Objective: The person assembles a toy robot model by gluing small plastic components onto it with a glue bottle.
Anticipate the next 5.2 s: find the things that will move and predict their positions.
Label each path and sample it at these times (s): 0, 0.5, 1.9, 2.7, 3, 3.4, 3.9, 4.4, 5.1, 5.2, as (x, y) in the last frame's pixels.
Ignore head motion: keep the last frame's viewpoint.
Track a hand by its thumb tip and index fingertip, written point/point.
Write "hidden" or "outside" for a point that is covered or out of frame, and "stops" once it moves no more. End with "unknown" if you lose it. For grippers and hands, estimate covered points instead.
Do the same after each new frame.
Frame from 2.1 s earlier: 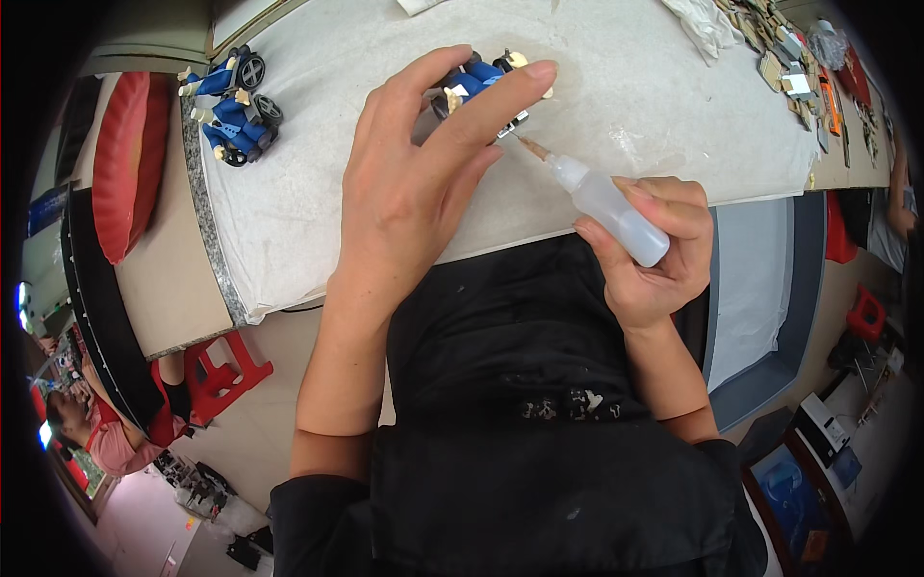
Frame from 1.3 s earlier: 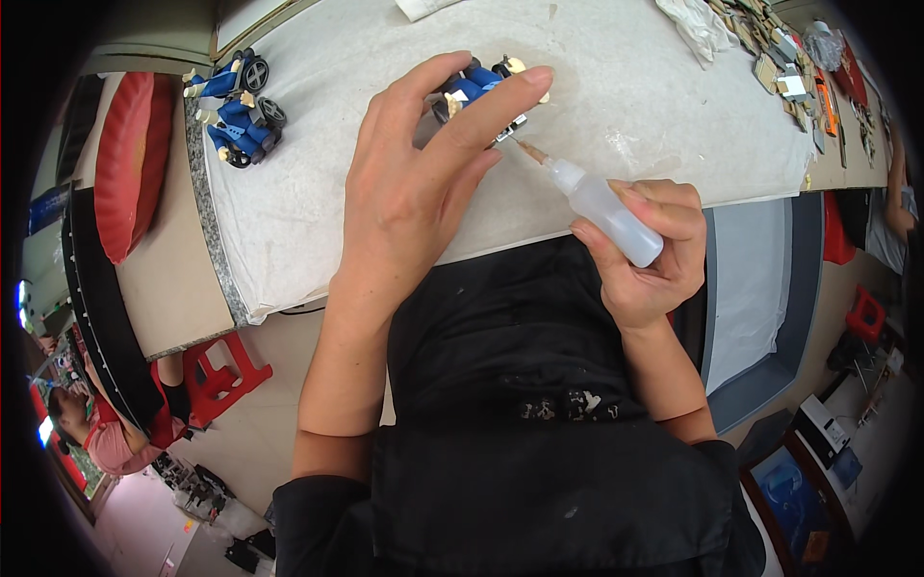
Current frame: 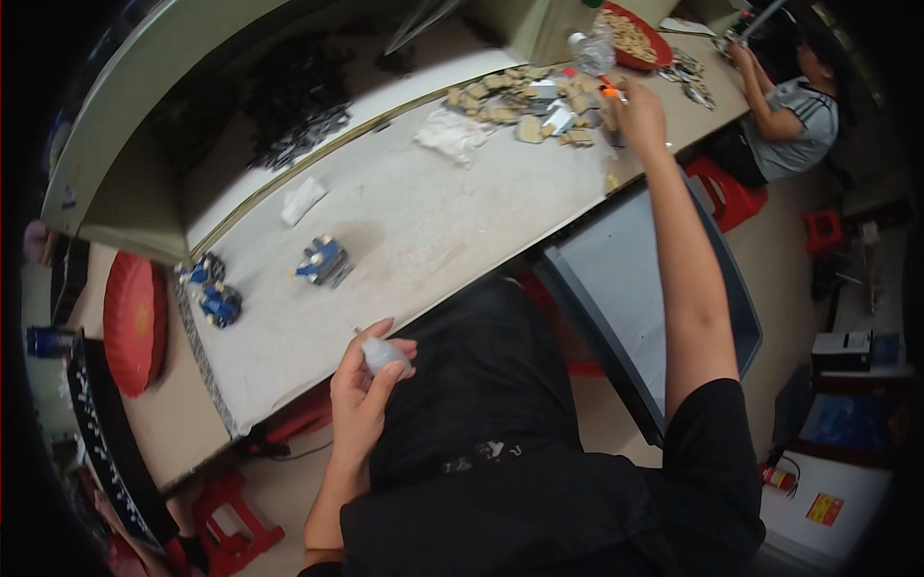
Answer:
translucent glue bottle with needle tip: (384, 358) (364, 397) (381, 449) (379, 450) (362, 445) (354, 399) (428, 318) (512, 227) (494, 233) (497, 255)
orange lighter: (612, 92) (633, 88) (357, 404) (357, 404) (395, 351) (631, 99) (628, 110) stops
crumpled white tissue: (453, 134) (453, 134) (453, 134) (453, 134) (453, 134) (453, 134) (453, 134) (463, 128) (467, 145) (449, 110)
left hand: (400, 357)/(388, 315) (381, 410)/(362, 362) (391, 452)/(379, 425) (390, 452)/(378, 425) (375, 450)/(360, 421) (368, 406)/(353, 369) (452, 332)/(395, 253) (440, 140)/(441, 123) (447, 146)/(458, 146) (434, 116)/(438, 114)
right hand: (614, 95)/(621, 87) (628, 98)/(632, 84) (345, 390)/(373, 406) (346, 395)/(372, 404) (397, 366)/(392, 361) (632, 109)/(637, 97) (442, 331)/(433, 260) (515, 217)/(525, 171) (483, 240)/(479, 194) (487, 259)/(479, 213)

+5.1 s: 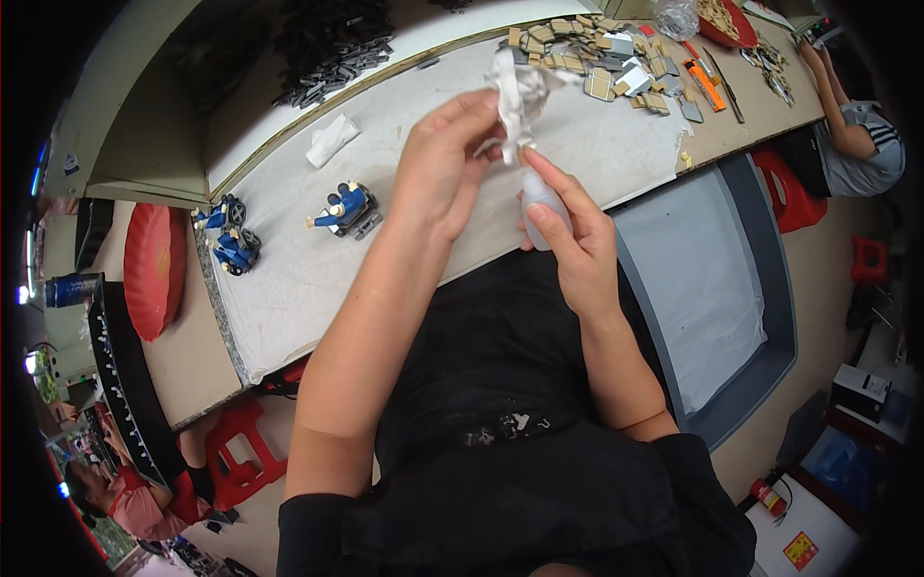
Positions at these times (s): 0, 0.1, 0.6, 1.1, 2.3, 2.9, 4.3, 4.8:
translucent glue bottle with needle tip: (543, 202) (543, 228) (534, 253) (515, 253) (482, 269) (474, 268) stops
blue toy figure in wheelchair: (346, 211) (346, 211) (346, 211) (355, 214) (373, 219) hidden (374, 215) (374, 214)
crumpled white tissue: (520, 95) (500, 53) (485, 91) (485, 91) hidden hidden hidden hidden
left hand: (495, 95)/(509, 96) (481, 59)/(488, 57) (339, 230)/(285, 192) (375, 241)/(328, 190) (389, 254)/(367, 213) unknown
right hand: (529, 208)/(530, 154) (531, 230)/(528, 176) (535, 255)/(525, 212) (509, 267)/(520, 225) (465, 287)/(491, 247) (456, 288)/(478, 255) stops

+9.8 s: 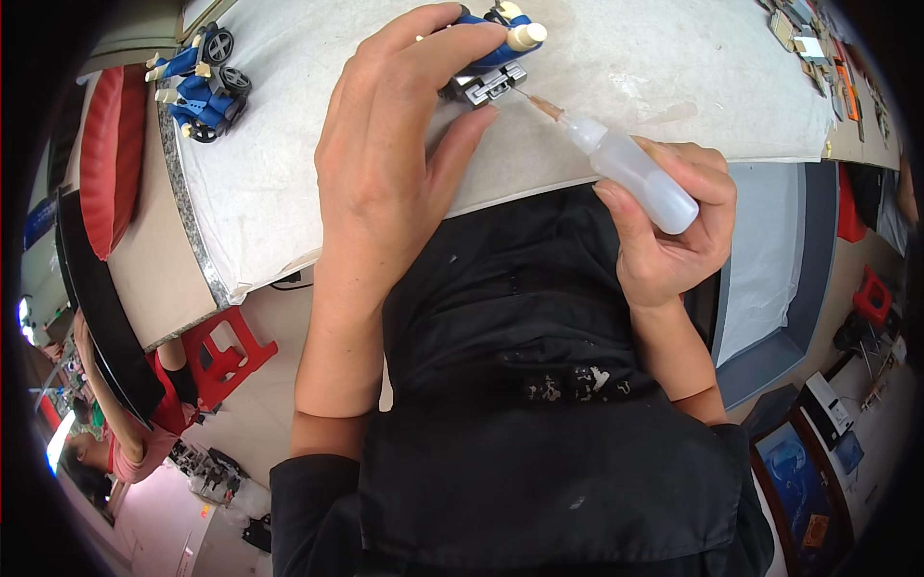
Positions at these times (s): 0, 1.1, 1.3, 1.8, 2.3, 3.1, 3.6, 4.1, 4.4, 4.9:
translucent glue bottle with needle tip: (634, 173) (710, 6) stops
blue toy figure in wheelchair: (491, 53) (500, 51) (506, 51) (521, 57) (521, 50) (512, 54) (511, 58) (515, 49) (516, 55) (516, 43)
gray and tan plastic panel: hidden hidden hidden hidden (677, 94) (526, 87) (523, 93) (519, 89) (526, 86) (520, 91)
left hand: (479, 105)/(476, 33) (491, 105)/(481, 23) (496, 108)/(486, 25) (499, 109)/(517, 31) (493, 94)/(514, 11) (501, 89)/(518, 9) (494, 87)/(516, 9) (500, 85)/(514, 3) (509, 94)/(526, 11) (515, 97)/(528, 11)
right hand: (580, 185)/(652, 146) (777, 37)/(792, 17) (788, 45)/(791, 26) unknown

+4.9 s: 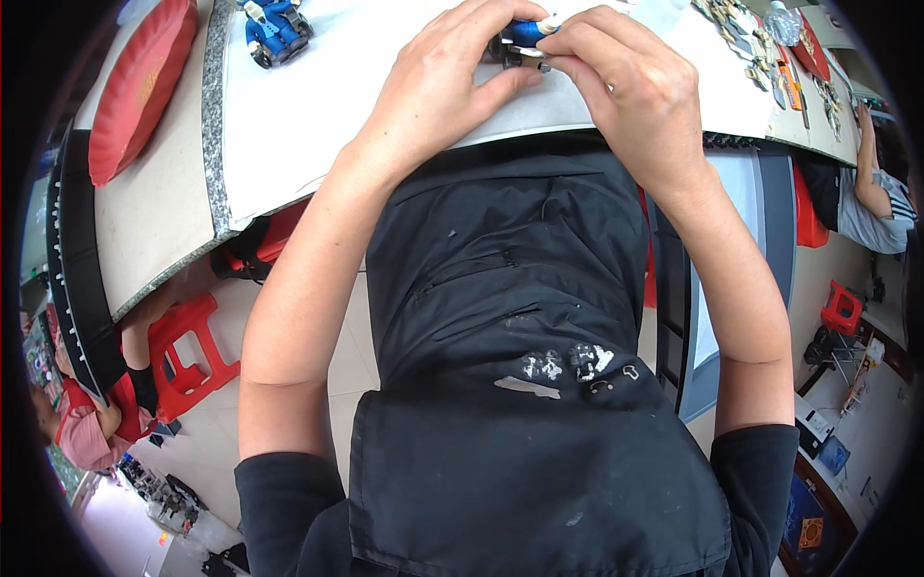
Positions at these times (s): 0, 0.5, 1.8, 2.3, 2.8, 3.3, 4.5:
blue toy figure in wheelchair: (523, 36) (526, 37) (554, 282) (553, 289) (535, 292) (577, 234) (518, 257)
gray and tan plastic panel: (530, 55) (522, 53) (546, 255) (550, 267) hidden hidden (521, 255)
left hand: (517, 76)/(533, 15) (515, 64)/(532, 22) (550, 265)/(556, 205) (547, 282)/(559, 234) (552, 294)/(574, 238) (568, 245)/(582, 208) (515, 244)/(541, 206)
right hand: (566, 52)/(554, 39) (562, 79)/(552, 53) (518, 300)/(565, 223) (520, 316)/(561, 239) (539, 299)/(552, 238) (569, 256)/(581, 211) (525, 287)/(537, 228)

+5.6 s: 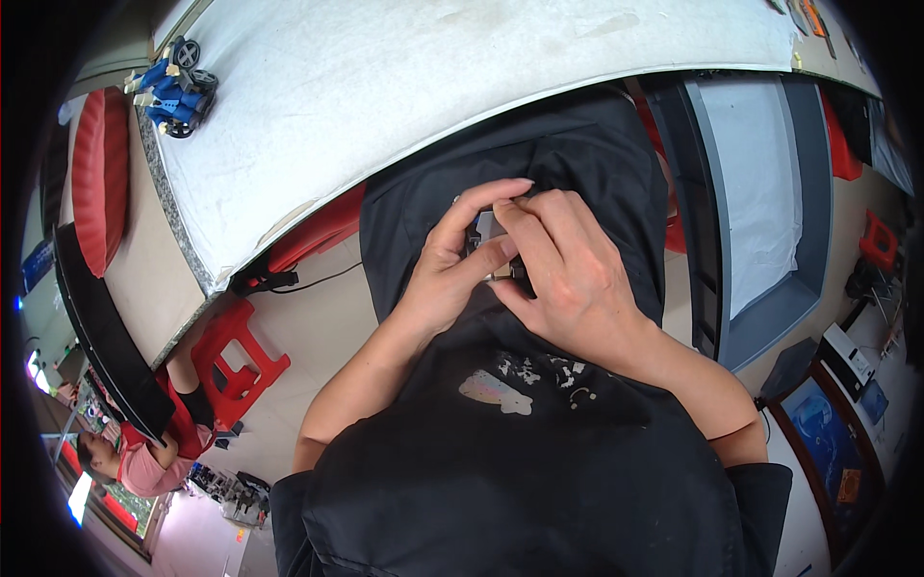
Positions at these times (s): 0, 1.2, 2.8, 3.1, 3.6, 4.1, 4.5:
blue toy figure in wheelchair: (494, 245) (303, 178) (517, 247) (520, 177) (510, 199) (501, 200) (498, 203)
folded white tissue: hidden (410, 183) (392, 14) stops
gray and tan plastic panel: (492, 235) (293, 160) (520, 235) (543, 170) (525, 186) (509, 192) (506, 195)
left hand: (505, 243)/(514, 181) (320, 163)/(284, 121) (536, 251)/(550, 183) (545, 185)/(541, 132) (537, 208)/(537, 153) (518, 207)/(524, 158) (516, 213)/(523, 165)
right hand: (513, 276)/(502, 212) (433, 199)/(335, 193) (535, 277)/(535, 209) (540, 221)/(560, 143) (528, 234)/(540, 163) (516, 241)/(528, 164) (515, 243)/(524, 168)

